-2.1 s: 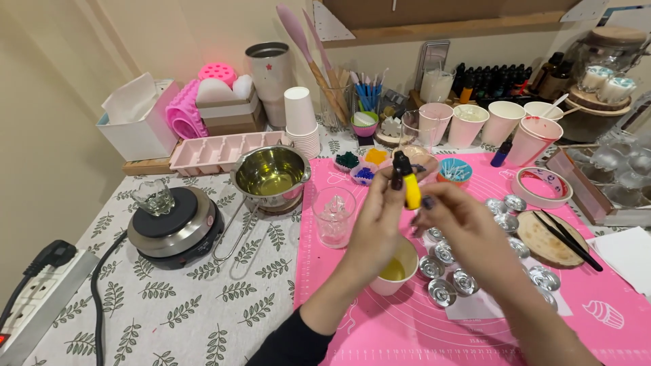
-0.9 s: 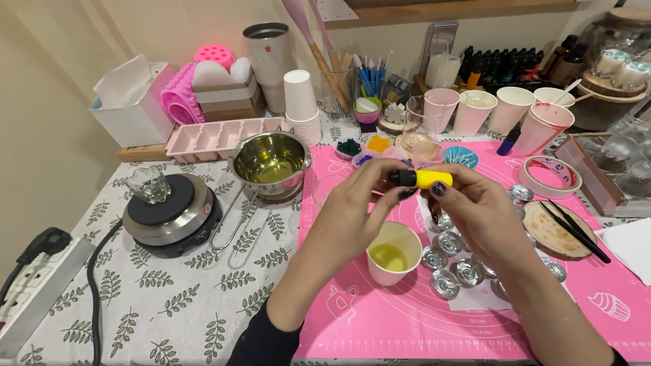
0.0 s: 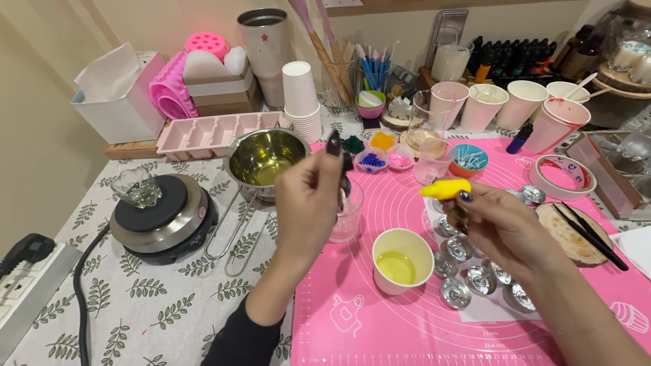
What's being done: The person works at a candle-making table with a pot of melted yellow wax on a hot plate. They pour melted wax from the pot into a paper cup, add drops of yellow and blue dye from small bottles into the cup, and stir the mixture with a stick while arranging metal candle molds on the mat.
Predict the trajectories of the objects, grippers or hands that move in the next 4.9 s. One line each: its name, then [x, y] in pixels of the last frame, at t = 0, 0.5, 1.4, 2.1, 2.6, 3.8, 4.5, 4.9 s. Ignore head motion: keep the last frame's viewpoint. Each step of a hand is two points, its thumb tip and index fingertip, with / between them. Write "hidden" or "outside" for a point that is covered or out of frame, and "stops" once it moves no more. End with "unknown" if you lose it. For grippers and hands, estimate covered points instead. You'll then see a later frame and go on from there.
yellow dye bottle: [448, 189] [440, 217] [425, 187] [399, 210] stops
black bottle cap: [346, 162] [357, 175] [337, 273] [341, 278] stops
paper cup of yellow wax: [402, 261] [402, 261] [402, 261] [402, 261] [432, 240] [320, 126] [307, 125] [302, 123]
left hand: [333, 149]/[340, 185] [348, 161]/[345, 189] [337, 288]/[327, 274] [311, 276]/[300, 246] [301, 263]/[291, 240] [257, 221]/[248, 209] [261, 225]/[251, 214] [264, 227]/[254, 216]
right hand: [466, 200]/[448, 195] [449, 222]/[439, 216] [431, 200]/[423, 189] [416, 299]/[402, 213] [426, 264]/[432, 208] [321, 137]/[310, 120] [308, 140]/[301, 118] [304, 140]/[297, 118]

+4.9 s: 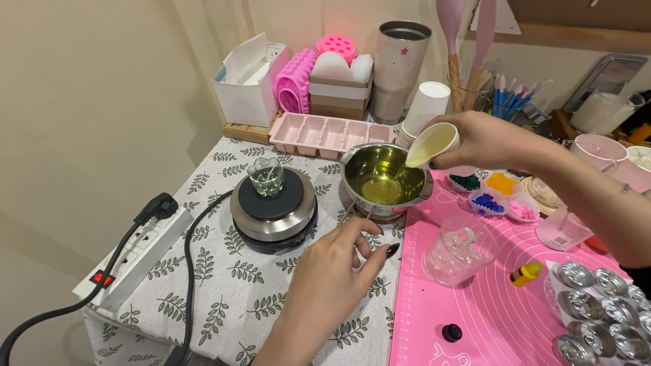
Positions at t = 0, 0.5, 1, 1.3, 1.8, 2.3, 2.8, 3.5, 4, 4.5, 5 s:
yellow dye bottle: [526, 274] [526, 274] [526, 274] [526, 274] [526, 274] [513, 268] [584, 266] [598, 285] [579, 304] [566, 319] [574, 326]
paper cup of yellow wax: [437, 149] [432, 144] [480, 137] [595, 207] [537, 332] [540, 332] [540, 332] [541, 319] [537, 329] [535, 335] [541, 343]
left hand: [384, 252]/[373, 236] [380, 253]/[370, 237] [402, 277]/[393, 250] [435, 293]/[418, 250] [463, 310]/[451, 266] [482, 284]/[472, 244] outside/[542, 280] [531, 355]/[544, 252] outside/[542, 263] outside/[541, 269] outside/[547, 281]
right hand: [429, 167]/[423, 141] [432, 152]/[423, 124] [475, 159]/[485, 113] [557, 238]/[611, 163] [506, 356]/[527, 288] [512, 284]/[518, 266] [594, 291]/[565, 272] [618, 306]/[596, 278] [595, 324]/[576, 291] [574, 341]/[561, 309] [584, 347]/[569, 315]

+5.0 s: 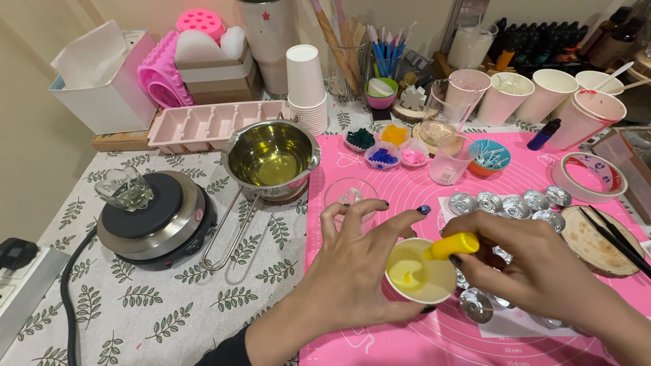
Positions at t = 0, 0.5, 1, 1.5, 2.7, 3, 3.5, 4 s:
yellow dye bottle: [453, 246] [455, 251] [454, 252] [458, 253] [471, 233] [474, 207] [434, 216] [439, 237]
black bottle cap: [356, 288] [356, 288] [356, 288] [356, 288] [356, 288] [356, 288] [397, 204] [410, 226]
left hand: [421, 313]/[416, 215] [418, 318]/[418, 218] [417, 318]/[417, 219] [417, 317]/[420, 221] [402, 286]/[379, 220] [362, 298]/[347, 260] [385, 211]/[389, 188] [399, 228]/[408, 199]
right hand: [463, 262]/[450, 237] [467, 268]/[452, 243] [467, 267]/[452, 243] [471, 272]/[455, 246] [486, 254]/[471, 225] [481, 227]/[467, 194] [442, 225]/[430, 196] [432, 231]/[421, 206]

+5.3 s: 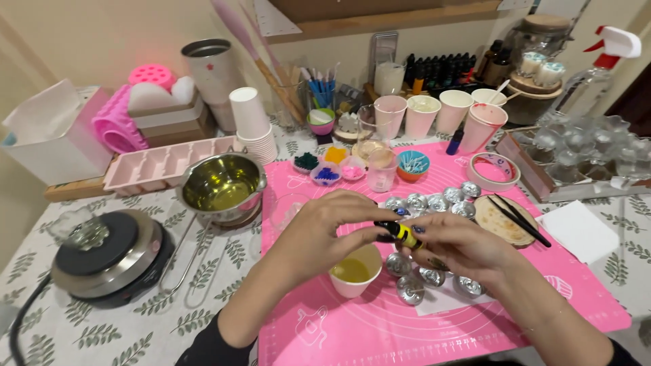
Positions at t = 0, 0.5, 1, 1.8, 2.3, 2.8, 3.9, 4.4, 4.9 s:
yellow dye bottle: [407, 237] [429, 107] [410, 143] [409, 154] stops
black bottle cap: [388, 227] [429, 91] [414, 128] [411, 143] stops
blue dye bottle: [454, 146] [454, 146] [448, 146] [441, 145] [368, 219] [394, 199] [350, 230] [382, 239] [350, 236]
black bottle cap: [459, 134] hidden hidden [451, 133] [391, 199] [421, 181] hidden hidden [378, 217]
left hand: [379, 239]/[390, 212] [343, 200]/[323, 146] [336, 203]/[313, 152] [339, 203]/[318, 155] [371, 240]/[360, 207] [322, 230]/[335, 187] [257, 187]/[329, 164] [263, 185]/[330, 170] [327, 196]/[353, 177]
right hand: [422, 230]/[398, 230] [434, 114]/[431, 106] [410, 139]/[420, 133] [447, 143]/[447, 137] [396, 217]/[379, 200] [406, 208]/[392, 190] [391, 225]/[383, 216] [391, 227]/[386, 216] [376, 227]/[370, 215]

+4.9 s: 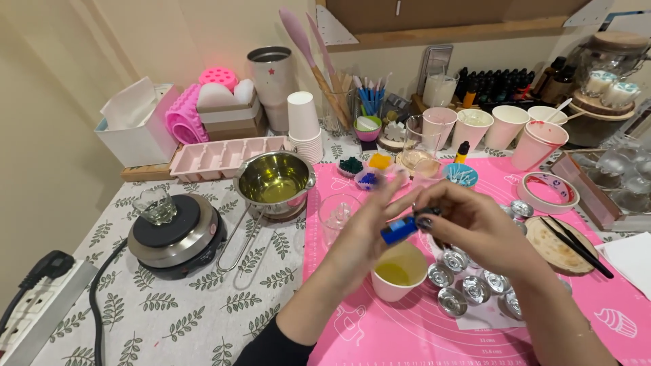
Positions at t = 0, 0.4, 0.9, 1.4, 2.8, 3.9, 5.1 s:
paper cup of yellow wax: [399, 270] [399, 270] [399, 270] [399, 270] [399, 270] [417, 303] [413, 298]
blue dye bottle: [400, 230] [409, 205] [437, 202] [438, 206] [442, 221] [448, 281] [436, 279]
black bottle cap: [426, 217] [392, 188] [408, 202] [407, 206] hidden [340, 285] [340, 285]
left hand: [383, 187]/[405, 175] [408, 206]/[404, 188] [403, 208]/[406, 192] [407, 207]/[399, 191] [395, 329]/[346, 255] [419, 340]/[406, 260] [418, 337]/[400, 256]
right hand: [425, 225]/[419, 213] [440, 200]/[430, 189] [444, 208]/[425, 197] [440, 218]/[430, 202] [453, 228]/[438, 220] [464, 291]/[448, 268] [448, 292]/[436, 273]

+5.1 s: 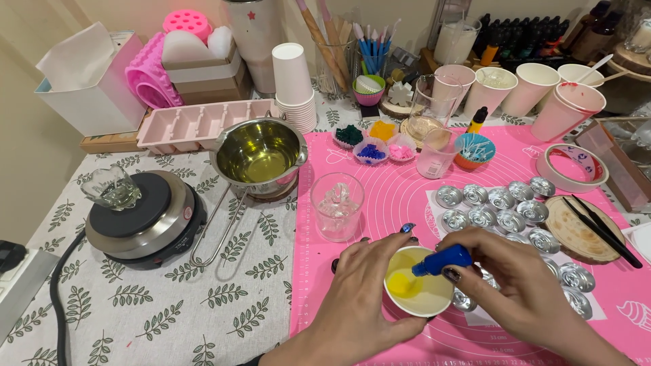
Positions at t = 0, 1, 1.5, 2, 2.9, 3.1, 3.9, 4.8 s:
paper cup of yellow wax: [418, 283] [419, 285] [420, 286] [420, 285] [416, 278] [409, 265] stops
blue dye bottle: [445, 260] [441, 260] [441, 261] [446, 262] [457, 251] [455, 238] [437, 241] [430, 252]
left hand: [422, 324]/[405, 236] [424, 326]/[404, 236] [424, 326]/[405, 235] [422, 326]/[404, 235] [422, 320]/[398, 230] [424, 318]/[384, 222] [379, 314]/[343, 250] [422, 296]/[385, 227]
right hand: [457, 275]/[444, 254] [455, 274]/[442, 254] [455, 276]/[442, 252] [459, 275]/[445, 252] [471, 271]/[463, 241] [469, 261]/[462, 233] [462, 247]/[450, 233] [452, 256]/[446, 243]

